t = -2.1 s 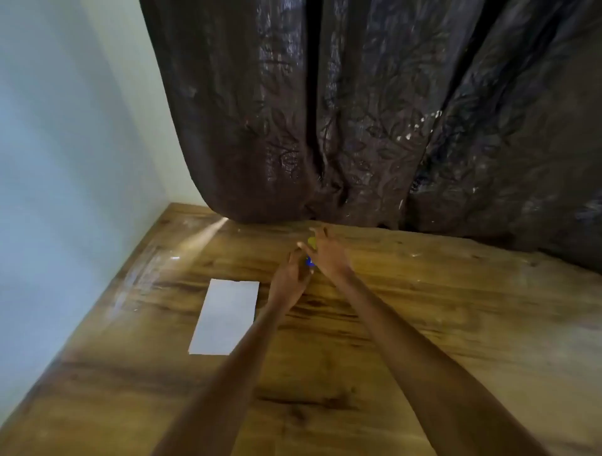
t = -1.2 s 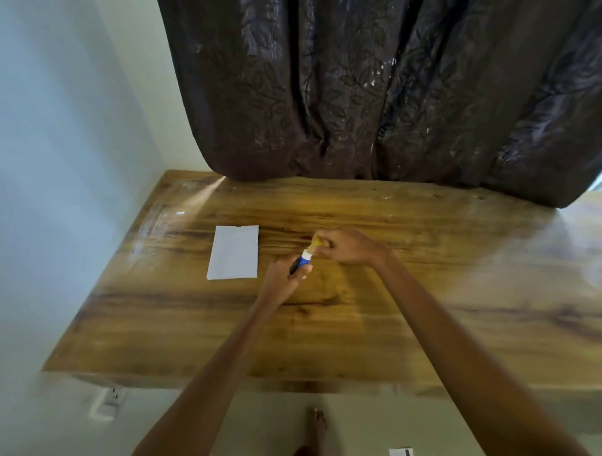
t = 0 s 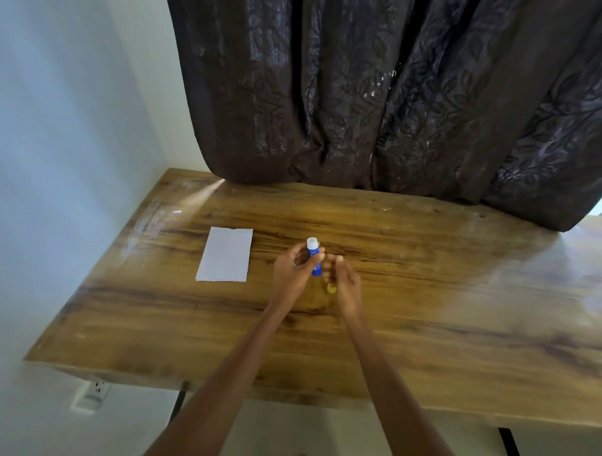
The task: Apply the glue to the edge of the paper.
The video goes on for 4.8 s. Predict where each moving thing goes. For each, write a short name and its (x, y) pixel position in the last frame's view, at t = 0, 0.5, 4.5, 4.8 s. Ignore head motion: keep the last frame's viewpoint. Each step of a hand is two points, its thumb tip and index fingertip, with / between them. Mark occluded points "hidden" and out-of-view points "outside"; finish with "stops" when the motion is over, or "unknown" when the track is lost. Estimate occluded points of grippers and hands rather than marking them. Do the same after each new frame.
blue glue stick: (314, 256) (306, 254) (313, 227) (313, 227)
left hand: (323, 254)/(317, 244) (315, 250)/(309, 240) (294, 234)/(293, 219) (219, 245)/(200, 237)
right hand: (338, 260)/(327, 257) (313, 260)/(291, 256) (316, 237)/(323, 229) (247, 261)/(247, 249)

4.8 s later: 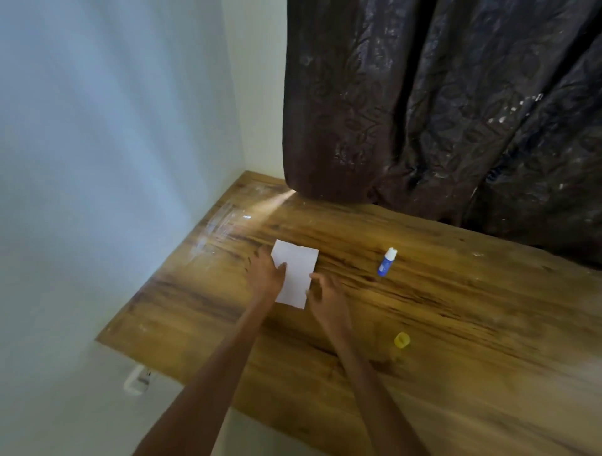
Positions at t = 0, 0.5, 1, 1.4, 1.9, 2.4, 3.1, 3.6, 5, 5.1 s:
blue glue stick: (387, 262) (387, 262) (387, 262) (387, 262) (387, 262) (377, 253) (324, 268) (316, 268) (374, 263) (372, 269)
white paper sheet: (294, 273) (290, 274) (314, 295) (328, 322) (327, 322) (336, 322) (329, 325) (329, 325) (333, 320) (333, 321)
left hand: (282, 262)/(265, 250) (278, 255)/(275, 261) (254, 260)/(245, 266) (257, 275)/(230, 261) (312, 324)/(315, 290) (309, 314)/(306, 286) (311, 320)/(307, 290) (313, 319)/(307, 293) (312, 319)/(308, 291) (314, 312)/(307, 280)
right hand: (309, 287)/(311, 273) (299, 292)/(309, 277) (339, 293)/(337, 298) (352, 316)/(356, 318) (390, 279)/(407, 268) (371, 258)/(375, 253) (319, 264)/(323, 268) (308, 265)/(319, 261) (371, 258)/(374, 262) (369, 264)/(371, 270)

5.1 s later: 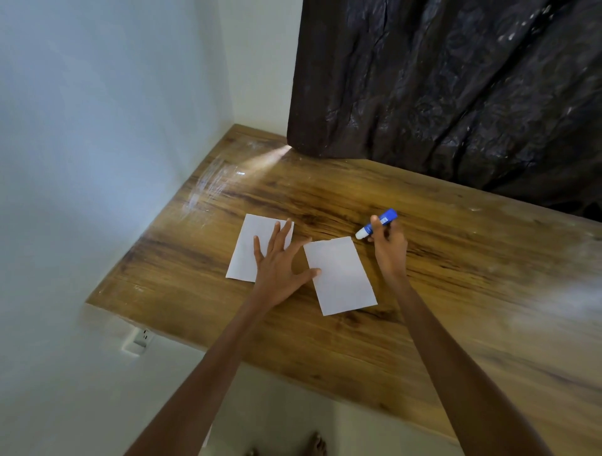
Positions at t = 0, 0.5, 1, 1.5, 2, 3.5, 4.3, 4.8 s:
blue glue stick: (376, 224) (365, 223) (362, 227) (369, 243) (379, 262) (393, 252) (369, 229) (364, 231)
white paper sheet: (340, 275) (341, 276) (342, 276) (342, 275) (336, 274) (337, 275) (327, 271) (326, 271)
left hand: (320, 267)/(311, 236) (346, 290)/(346, 247) (348, 289)/(346, 245) (348, 287)/(343, 244) (345, 286)/(332, 243) (355, 297)/(365, 268) (351, 282)/(341, 241) (351, 281)/(344, 240)
right hand: (374, 218)/(375, 225) (359, 219)/(366, 226) (357, 224)/(365, 232) (363, 238)/(374, 245) (372, 258)/(381, 267) (389, 245)/(394, 255) (363, 223)/(371, 231) (358, 226)/(371, 228)

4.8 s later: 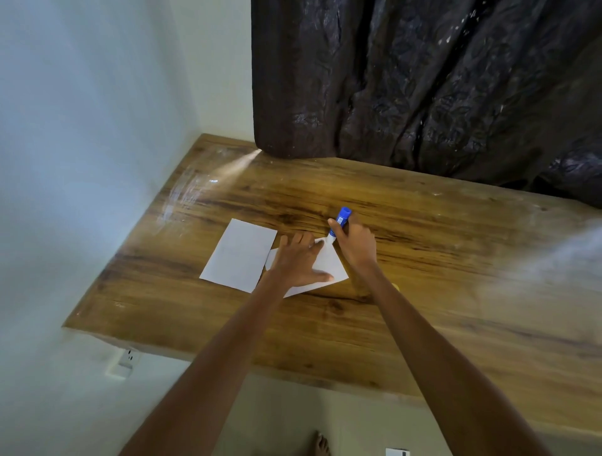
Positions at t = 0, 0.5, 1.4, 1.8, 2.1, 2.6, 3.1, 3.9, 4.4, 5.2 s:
blue glue stick: (339, 224) (337, 224) (352, 246) (362, 242) (369, 236) (362, 225) (351, 217) (360, 240) (364, 249) (364, 202)
white paper sheet: (307, 266) (307, 267) (308, 268) (309, 270) (312, 271) (333, 268) (335, 267) (331, 264) (324, 258) (330, 260)
left hand: (331, 273)/(321, 234) (331, 273)/(319, 236) (334, 270)/(316, 236) (335, 256)/(313, 230) (314, 276)/(333, 251) (348, 264)/(334, 236) (338, 272)/(329, 235) (336, 265)/(319, 234) (330, 259)/(308, 230) (356, 198)/(357, 199)
right hand: (332, 219)/(345, 221) (330, 219)/(343, 221) (344, 241)/(357, 243) (355, 233)/(363, 238) (362, 227)/(368, 238) (356, 217)/(361, 228) (343, 211)/(354, 216) (353, 234)/(363, 240) (357, 244)/(364, 252) (359, 205)/(362, 196)

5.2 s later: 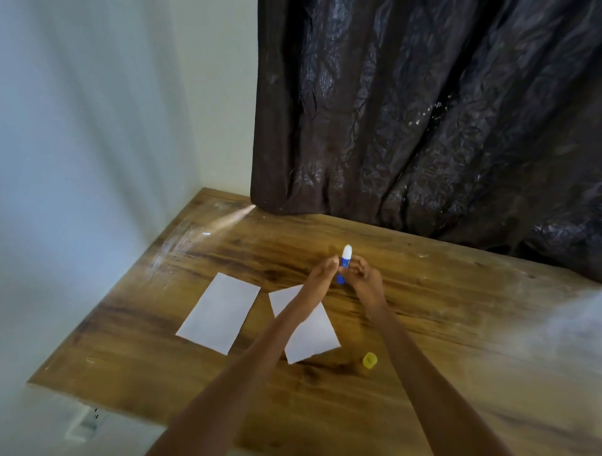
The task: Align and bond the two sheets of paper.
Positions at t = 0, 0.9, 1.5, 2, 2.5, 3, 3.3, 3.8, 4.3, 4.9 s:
white paper sheet: (308, 324) (308, 324) (308, 324) (308, 324) (299, 328) (284, 311) (257, 261) (228, 280) (242, 304) (240, 278)
white paper sheet: (219, 312) (219, 312) (218, 314) (244, 286) (322, 285) (313, 292) (307, 275) (267, 271) (273, 290) (280, 262)
left hand: (337, 260)/(339, 260) (325, 265)/(321, 258) (231, 304)/(198, 290) (233, 262)/(234, 268) (282, 306)/(269, 289) (277, 291)/(269, 282) (238, 275)/(232, 272) (231, 270)/(212, 275) (245, 264)/(245, 269) (230, 267)/(230, 268)
right hand: (341, 266)/(345, 256) (337, 274)/(349, 257) (252, 305)/(250, 303) (269, 284)/(267, 286) (338, 286)/(331, 290) (330, 293)/(325, 294) (321, 282)/(315, 280) (287, 270)/(287, 269) (289, 268)/(284, 268) (299, 256)/(303, 257)

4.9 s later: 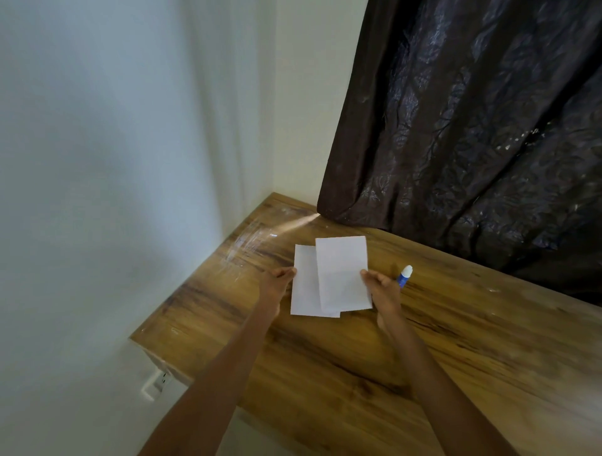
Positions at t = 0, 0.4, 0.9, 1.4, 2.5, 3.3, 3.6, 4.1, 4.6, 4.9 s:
white paper sheet: (343, 274) (327, 279) (321, 282) (319, 284) (321, 272) (332, 263) (338, 268) (339, 277) (345, 262) (342, 276)
left hand: (296, 271)/(294, 271) (295, 273)/(295, 274) (295, 274)/(297, 274) (297, 277)/(297, 277) (296, 265)/(297, 267) (319, 297)/(319, 294) (326, 303)/(325, 301) (318, 306)/(314, 304) (341, 301)/(338, 298) (330, 309)/(324, 299)
right hand: (363, 271)/(365, 271) (347, 276)/(350, 278) (343, 279)/(347, 280) (340, 280)/(345, 281) (339, 300)/(340, 300) (326, 305)/(324, 303) (331, 307)/(330, 307) (366, 306)/(364, 303) (341, 300)/(340, 298) (372, 287)/(372, 287)

